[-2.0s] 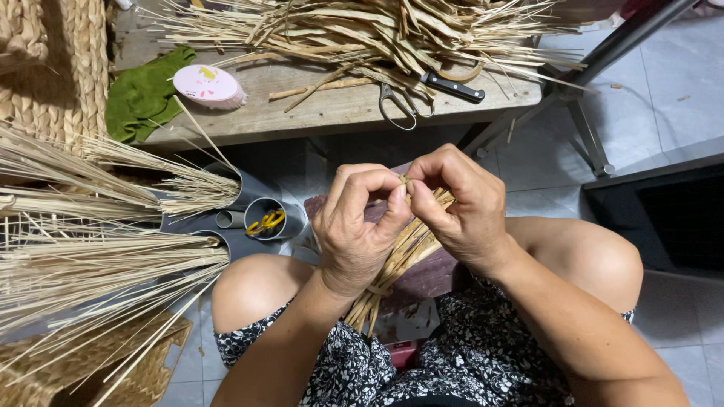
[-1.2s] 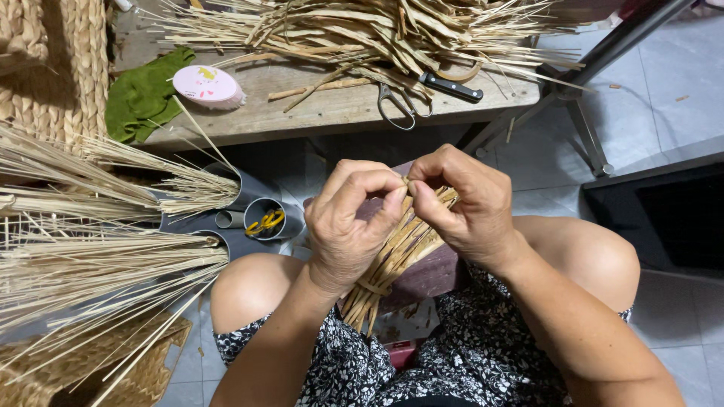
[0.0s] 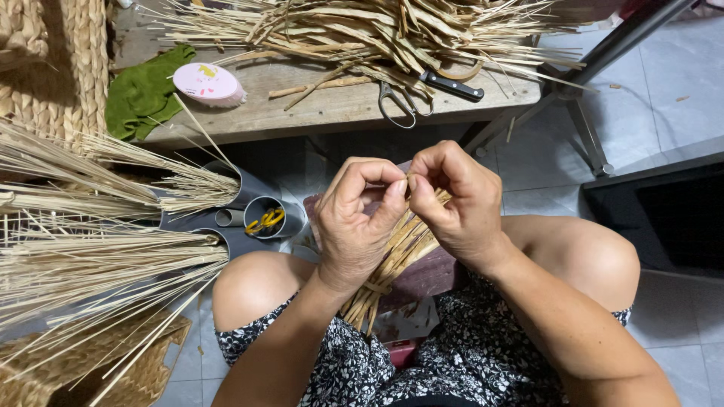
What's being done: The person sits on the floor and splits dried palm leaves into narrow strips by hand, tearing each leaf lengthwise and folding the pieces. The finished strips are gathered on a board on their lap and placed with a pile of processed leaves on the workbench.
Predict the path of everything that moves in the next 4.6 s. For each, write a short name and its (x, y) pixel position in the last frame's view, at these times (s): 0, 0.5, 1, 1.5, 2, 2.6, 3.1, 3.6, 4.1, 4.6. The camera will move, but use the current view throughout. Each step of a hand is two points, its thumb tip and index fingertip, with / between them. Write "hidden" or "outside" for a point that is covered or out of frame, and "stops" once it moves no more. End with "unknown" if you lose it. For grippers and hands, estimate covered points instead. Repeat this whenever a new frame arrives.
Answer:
dried palm leaf strip: (406, 181) (403, 165) (397, 156) (389, 156) (398, 156) (392, 157) (387, 158) (398, 156) (381, 158) (383, 161)
left hand: (402, 183)/(396, 177) (391, 168)/(390, 159) (367, 156)/(376, 152) (365, 155)/(369, 153) (399, 171)/(383, 156) (370, 154)/(375, 153) (375, 155)/(375, 161) (390, 160)/(385, 162) (367, 155)/(373, 156) (362, 152)/(371, 152)
right hand: (411, 173)/(419, 174) (435, 148)/(424, 151) (429, 144)/(427, 137) (430, 147)/(426, 139) (419, 150)/(419, 140) (414, 150)/(417, 144) (416, 156)/(416, 145) (417, 150)/(416, 149) (417, 147)/(414, 146) (397, 158)/(399, 152)

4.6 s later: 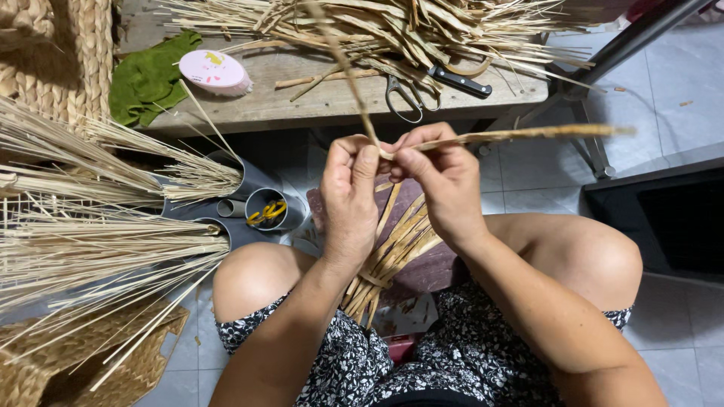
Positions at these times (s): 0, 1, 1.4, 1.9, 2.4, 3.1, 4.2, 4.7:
dried palm leaf strip: (389, 155) (399, 155) (394, 153) (400, 155) (402, 153) (399, 157) (406, 160) (445, 141)
left hand: (368, 145)/(377, 146) (370, 145)/(375, 148) (378, 149)/(381, 155) (391, 153)/(390, 156) (373, 147)/(376, 150) (368, 149)/(374, 152) (384, 173)/(389, 168) (244, 119)/(233, 104)
right hand: (403, 152)/(405, 146) (425, 138)/(421, 136) (422, 141)/(419, 134) (423, 139)/(419, 136) (419, 141)/(419, 139) (424, 140)/(423, 135) (420, 172)/(432, 141) (438, 132)/(431, 141)

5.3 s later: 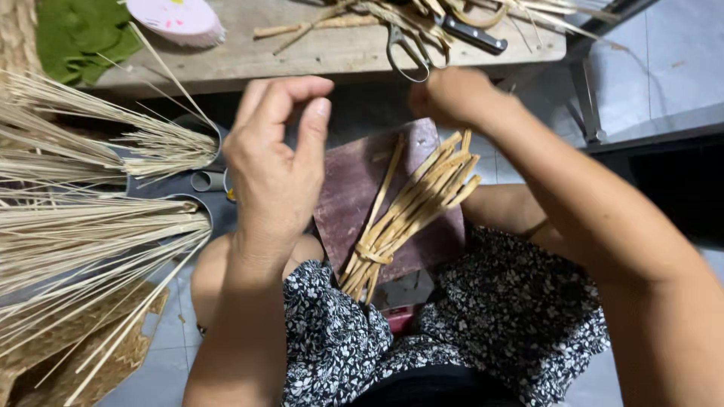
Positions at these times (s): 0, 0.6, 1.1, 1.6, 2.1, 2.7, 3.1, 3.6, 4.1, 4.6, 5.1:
dried palm leaf strip: hidden (429, 158) (462, 98) (435, 116) (439, 129) (439, 143) (440, 144) (433, 144) (449, 144) (422, 125) (433, 116)
left hand: (321, 104)/(320, 89) (409, 246)/(411, 235) (418, 230)/(419, 218) (445, 145)/(435, 129) (435, 151)/(422, 142) (435, 157)/(426, 151) (442, 164)/(422, 147) (427, 151)/(417, 138) (438, 151)/(429, 143) (392, 121)/(397, 120) (428, 125)/(409, 116)
right hand: (417, 101)/(419, 105) (445, 142)/(451, 134) (570, 49)/(574, 43) (462, 130)/(461, 117) (452, 147)/(457, 132) (444, 153)/(452, 147) (456, 147)/(453, 143) (439, 153)/(447, 125) (466, 124)/(461, 124) (463, 117)/(456, 101) (460, 109)/(456, 101)

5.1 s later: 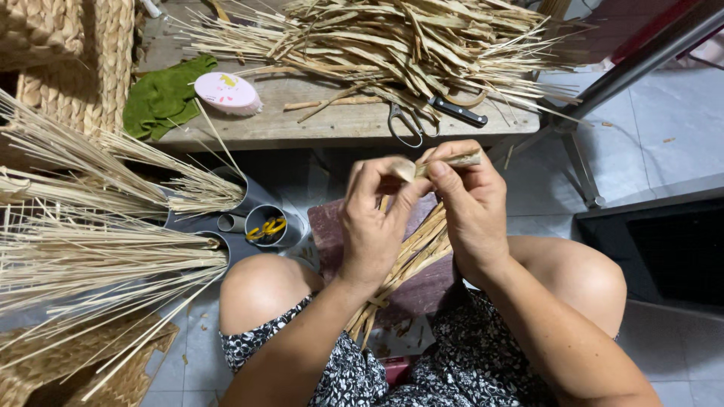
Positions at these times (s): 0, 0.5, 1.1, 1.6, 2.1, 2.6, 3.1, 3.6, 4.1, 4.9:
dried palm leaf strip: (419, 170) (411, 173) (430, 153) (464, 137) (420, 160) (406, 161) (413, 167) (407, 168) (404, 167) (441, 136)
left hand: (414, 176)/(400, 169) (397, 167)/(395, 164) (412, 148)/(415, 149) (443, 146)/(438, 142) (391, 151)/(396, 150) (397, 161)/(398, 166) (401, 164)/(403, 168) (384, 157)/(388, 165) (396, 163)/(399, 168) (432, 138)/(431, 144)
right hand: (440, 165)/(438, 158) (425, 171)/(427, 163) (454, 157)/(455, 149) (482, 133)/(483, 142) (441, 159)/(445, 154) (423, 168)/(427, 159) (441, 153)/(438, 156) (437, 157)/(433, 161) (419, 173)/(422, 166) (450, 140)/(450, 142)

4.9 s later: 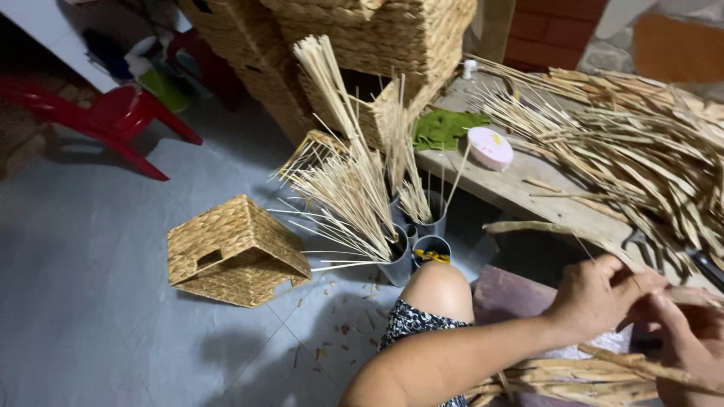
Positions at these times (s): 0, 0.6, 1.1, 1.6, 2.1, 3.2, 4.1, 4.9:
dried palm leaf strip: (658, 288) (667, 288) (673, 286) (686, 309) (652, 314) outside (590, 312) (603, 259)
left hand: (648, 282)/(642, 287) (662, 281)/(656, 288) (665, 286)/(649, 293) (672, 282)/(671, 298) (631, 284)/(630, 293) (488, 202)/(502, 196) (581, 328)/(570, 331) (426, 169)/(471, 187)
right hand: (667, 299)/(666, 301) (696, 293)/(679, 291) (704, 286)/(681, 283) (709, 311)/(709, 321) (685, 332)/(691, 328) outside (573, 345)/(591, 311) (625, 295)/(604, 297)

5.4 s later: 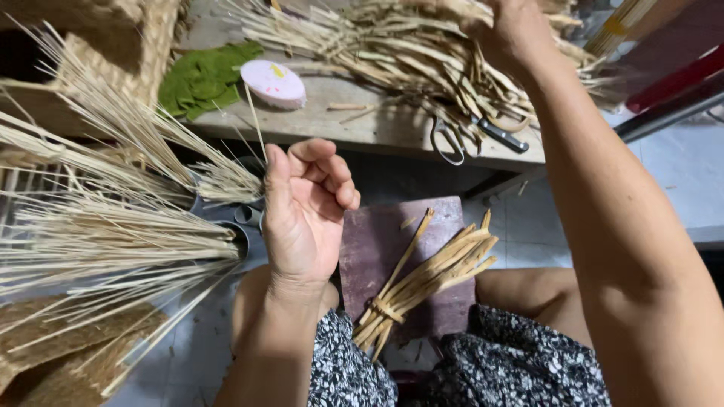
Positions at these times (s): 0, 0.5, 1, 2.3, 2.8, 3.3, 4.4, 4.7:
dried palm leaf strip: (405, 257) (405, 257) (420, 200) (530, 225) (518, 232) (527, 234) (530, 225) (505, 222)
left hand: (265, 152)/(323, 154) (381, 173)/(401, 181) (416, 286)/(411, 269) (455, 221)/(446, 212) (453, 225)/(443, 219) (452, 224)/(448, 211) (427, 199)/(433, 191) (428, 203)/(432, 192)

